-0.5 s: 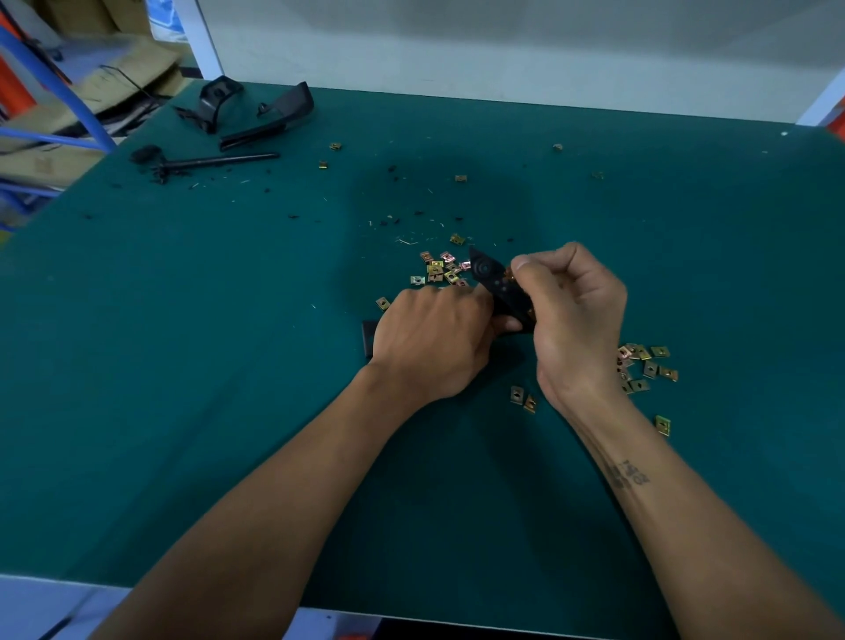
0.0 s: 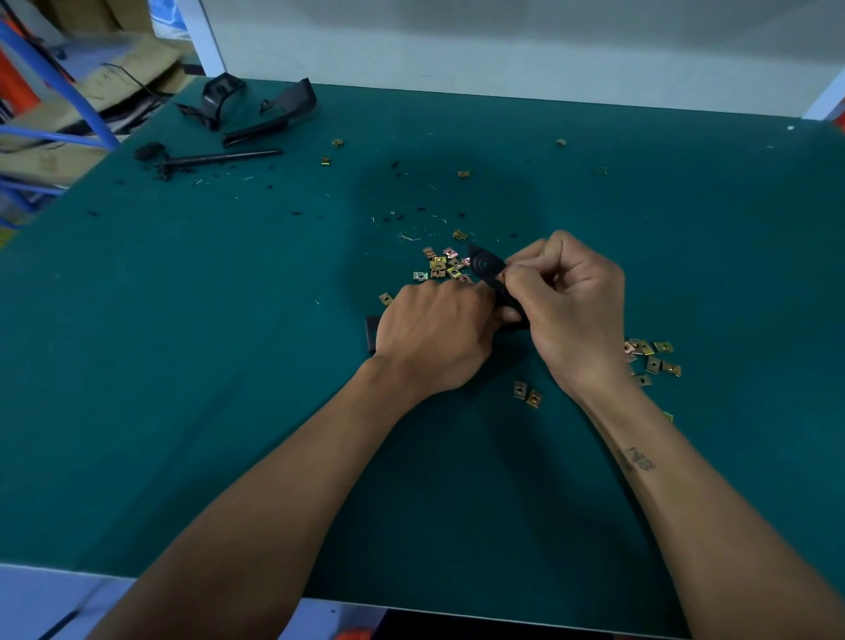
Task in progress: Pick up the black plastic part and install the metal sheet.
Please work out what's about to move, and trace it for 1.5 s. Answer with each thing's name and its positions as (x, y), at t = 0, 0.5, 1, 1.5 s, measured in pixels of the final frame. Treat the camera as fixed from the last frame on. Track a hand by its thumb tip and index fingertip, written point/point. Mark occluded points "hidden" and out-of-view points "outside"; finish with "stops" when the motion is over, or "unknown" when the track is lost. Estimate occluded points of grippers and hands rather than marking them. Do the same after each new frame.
black plastic part with brass clips: (499, 290) (487, 260) (686, 228) outside
left hand: (495, 304)/(474, 315) (486, 257)/(456, 285) (680, 226)/(714, 248) outside
right hand: (511, 273)/(527, 284) (527, 247)/(515, 226) (677, 328)/(680, 282) outside

